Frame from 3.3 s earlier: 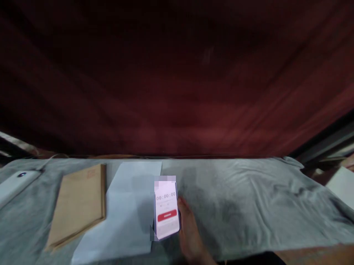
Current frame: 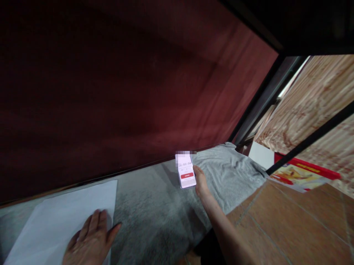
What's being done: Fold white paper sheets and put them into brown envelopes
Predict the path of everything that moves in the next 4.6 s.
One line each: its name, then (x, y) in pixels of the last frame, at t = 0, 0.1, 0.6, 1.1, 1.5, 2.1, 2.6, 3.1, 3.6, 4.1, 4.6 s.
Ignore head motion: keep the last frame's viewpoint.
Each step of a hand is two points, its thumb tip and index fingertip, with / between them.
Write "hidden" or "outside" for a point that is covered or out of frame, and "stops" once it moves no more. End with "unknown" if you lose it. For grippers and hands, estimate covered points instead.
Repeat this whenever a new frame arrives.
smartphone in a lavender case: (185, 169) (191, 169) (208, 170) stops
white paper sheet: (66, 225) (66, 225) (66, 225) (66, 225) (66, 225) (77, 246) (147, 205) (153, 201) stops
right hand: (192, 167)/(191, 170) (195, 166)/(194, 170) (211, 166)/(211, 169) unknown

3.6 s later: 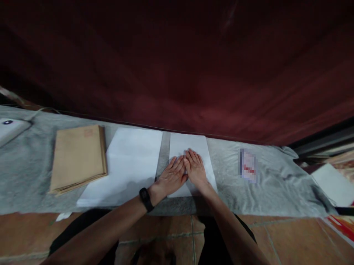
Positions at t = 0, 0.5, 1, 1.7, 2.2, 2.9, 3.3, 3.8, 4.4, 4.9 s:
left hand: (187, 176)/(188, 162) (186, 178)/(186, 163) (190, 185)/(191, 171) (181, 182)/(182, 166) (191, 168)/(191, 154) (185, 163)/(183, 148) (184, 178)/(186, 163) (182, 195)/(187, 180) (171, 184)/(179, 181) (173, 190)/(183, 183)
right hand: (186, 161)/(185, 152) (199, 161)/(202, 152) (193, 164)/(194, 153) (193, 162)/(197, 152) (195, 159)/(198, 150) (197, 158)/(203, 149) (199, 159)/(203, 150) (199, 161)/(201, 152) (216, 181)/(204, 174) (214, 189)/(198, 180)

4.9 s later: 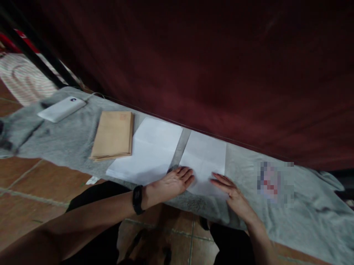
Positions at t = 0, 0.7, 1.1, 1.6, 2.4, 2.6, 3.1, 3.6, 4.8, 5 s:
white paper sheet: (202, 163) (203, 161) (209, 162) (209, 159) (205, 158) stops
left hand: (184, 183)/(195, 180) (181, 184)/(195, 178) (186, 170)/(182, 173) (196, 159)/(191, 162) (191, 154)/(186, 157) (191, 151)/(187, 153) (188, 151)/(188, 147) (189, 152)/(189, 149) (200, 167)/(202, 155) (198, 164)/(198, 152)
right hand: (226, 195)/(210, 182) (221, 188)/(214, 183) (225, 182)/(222, 185) (224, 167)/(222, 173) (223, 164)/(225, 166) (224, 162)/(226, 164) (224, 161)/(227, 162) (224, 158)/(229, 153) (207, 161)/(210, 152) (213, 162)/(217, 153)

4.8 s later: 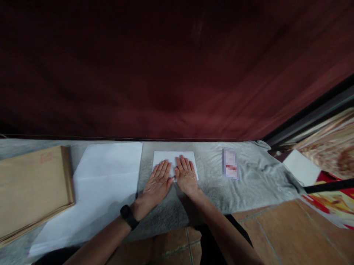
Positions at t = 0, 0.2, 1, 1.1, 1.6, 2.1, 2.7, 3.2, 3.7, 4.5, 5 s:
white paper sheet: (174, 166) (174, 166) (174, 166) (174, 165) (175, 166) (178, 166) (175, 167) (174, 166) (174, 165) (181, 166) (172, 174)
left hand: (172, 179)/(170, 165) (168, 177)/(166, 163) (165, 175)/(164, 163) (169, 173)/(168, 162) (173, 163)/(169, 153) (167, 164)/(160, 154) (165, 167)/(158, 157) (160, 177)/(156, 166) (159, 174)/(155, 160) (168, 173)/(165, 163) (151, 173)/(153, 158)
right hand: (176, 169)/(177, 159) (182, 168)/(184, 158) (174, 164)/(175, 155) (175, 165)/(176, 155) (180, 163)/(181, 154) (194, 164)/(197, 156) (182, 173)/(186, 162) (188, 172)/(194, 162) (184, 173)/(187, 162) (199, 165)/(195, 162) (179, 173)/(179, 163)

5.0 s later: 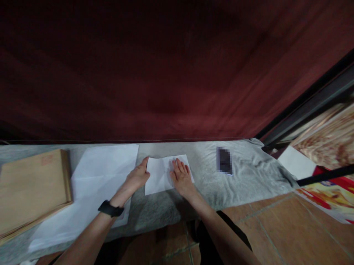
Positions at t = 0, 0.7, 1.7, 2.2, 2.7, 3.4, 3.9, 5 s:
left hand: (146, 173)/(148, 159) (172, 173)/(168, 162) (165, 174)/(157, 163) (164, 174)/(161, 162) (170, 174)/(164, 161) (161, 175)/(157, 163) (161, 176)/(159, 163) (168, 182)/(169, 169)
right hand: (174, 172)/(173, 162) (172, 172)/(170, 162) (185, 167)/(187, 158) (170, 174)/(169, 164) (174, 173)/(174, 162) (188, 170)/(190, 160) (180, 174)/(180, 163) (191, 171)/(191, 169)

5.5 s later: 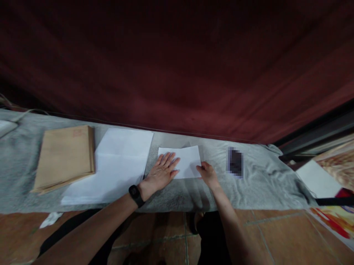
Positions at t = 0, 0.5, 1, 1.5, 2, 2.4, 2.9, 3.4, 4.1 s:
white paper sheet: (180, 162) (180, 162) (204, 141) (175, 159) (176, 165) (174, 168) stops
left hand: (177, 172)/(179, 160) (171, 168)/(171, 156) (165, 155)/(161, 139) (167, 172)/(178, 162) (163, 165)/(179, 162) (155, 166)/(172, 166) (183, 176)/(189, 167) (169, 160)/(170, 150) (186, 168)/(192, 162)
right hand: (197, 167)/(198, 171) (197, 167)/(199, 170) (218, 154)/(217, 152) (195, 170)/(190, 170) (195, 180)/(183, 172) (188, 187)/(178, 179) (187, 188)/(175, 181) (186, 192)/(178, 181) (183, 192)/(174, 186)

